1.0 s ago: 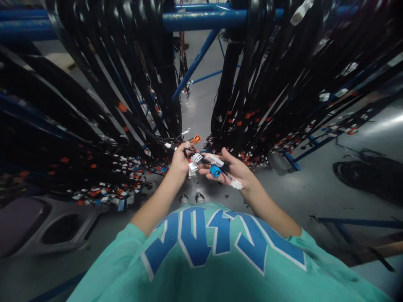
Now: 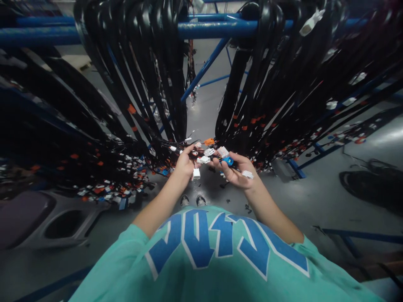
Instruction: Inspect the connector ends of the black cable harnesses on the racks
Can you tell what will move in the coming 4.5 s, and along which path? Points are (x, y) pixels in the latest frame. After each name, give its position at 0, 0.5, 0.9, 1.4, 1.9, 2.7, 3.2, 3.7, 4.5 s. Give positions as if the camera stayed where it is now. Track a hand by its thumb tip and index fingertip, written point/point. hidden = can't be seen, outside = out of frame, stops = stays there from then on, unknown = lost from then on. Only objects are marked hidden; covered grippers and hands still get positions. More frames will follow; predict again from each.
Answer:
black cable harness with connectors: (181, 149) (182, 147) (182, 151) (175, 152) (173, 151) (161, 157) (162, 157) (164, 157) (169, 159)
left hand: (196, 146)/(198, 146) (193, 144)/(206, 143) (197, 157)/(201, 153) (175, 141)/(185, 144) (174, 143)/(180, 145) (156, 152)/(162, 170) (160, 152)/(162, 169) (166, 151)/(170, 160) (184, 158)/(188, 158)
right hand: (225, 154)/(214, 154) (234, 149)/(221, 151) (238, 162)/(224, 160) (229, 212)/(213, 202) (225, 213)/(210, 202) (180, 161)/(176, 157) (189, 153)/(184, 151) (202, 135)/(195, 133) unknown

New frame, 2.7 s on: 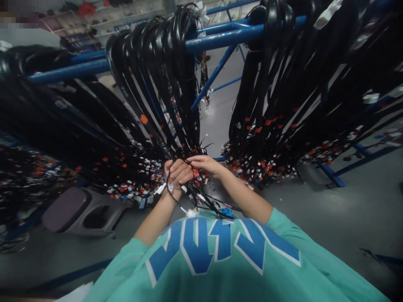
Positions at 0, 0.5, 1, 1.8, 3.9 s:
black cable harness with connectors: (173, 159) (174, 159) (176, 159) (180, 161) (153, 139)
left hand: (168, 155)/(174, 172) (172, 156)/(174, 171) (178, 154)/(180, 163) (194, 161)/(198, 161) (169, 185)/(168, 177)
right hand: (190, 163)/(187, 160) (198, 156)/(194, 154) (211, 138)/(203, 137) unknown

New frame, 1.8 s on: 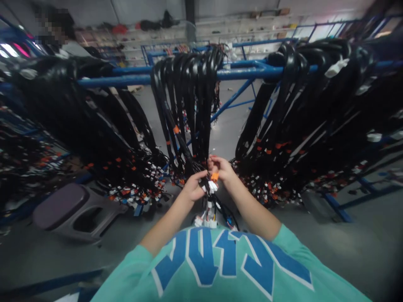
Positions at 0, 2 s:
black cable harness with connectors: (194, 170) (170, 146)
left hand: (207, 172)/(211, 173) (175, 193)/(174, 185)

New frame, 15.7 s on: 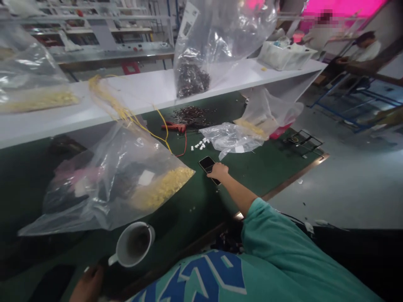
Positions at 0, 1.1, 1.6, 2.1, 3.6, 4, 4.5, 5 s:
left hand: (100, 264)/(101, 269) outside unknown

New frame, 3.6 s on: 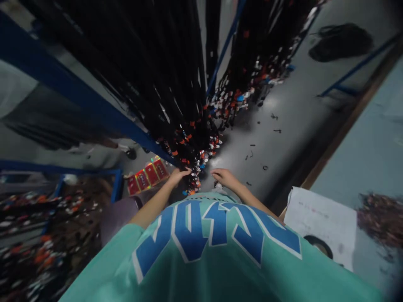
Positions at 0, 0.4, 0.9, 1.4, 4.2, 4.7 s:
black cable harness with connectors: hidden (201, 170) (235, 157) (227, 171) (223, 192) (214, 186)
left hand: (191, 172)/(191, 171) (206, 167)/(209, 167) (244, 160)/(249, 149) (236, 184)/(241, 163) (227, 173)/(241, 162) (204, 160)/(225, 155)
right hand: (213, 176)/(208, 175) (232, 158)/(229, 158) (268, 175)/(256, 171) (256, 155)/(253, 158) unknown

